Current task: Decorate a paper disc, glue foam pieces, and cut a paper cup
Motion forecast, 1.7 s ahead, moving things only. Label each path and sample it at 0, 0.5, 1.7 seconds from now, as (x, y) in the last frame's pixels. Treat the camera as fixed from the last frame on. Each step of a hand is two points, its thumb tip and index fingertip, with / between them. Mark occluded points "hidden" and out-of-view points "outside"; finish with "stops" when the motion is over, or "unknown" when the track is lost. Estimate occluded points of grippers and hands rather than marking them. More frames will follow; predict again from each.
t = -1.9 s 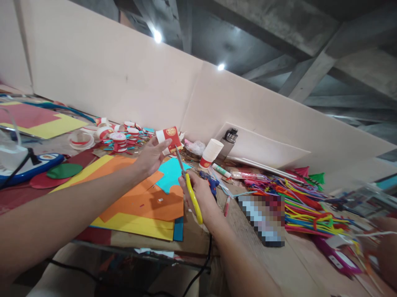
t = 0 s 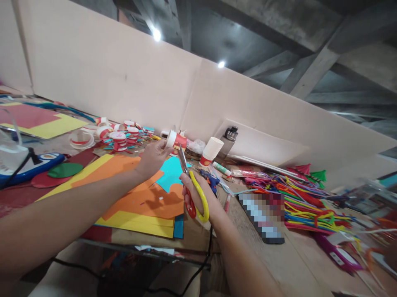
red and white paper cup: (176, 140) (173, 149) (190, 164)
yellow-handled scissors: (192, 181) hidden (206, 170)
left hand: (174, 147)/(173, 149) (172, 145)/(172, 148) (187, 164)/(183, 162)

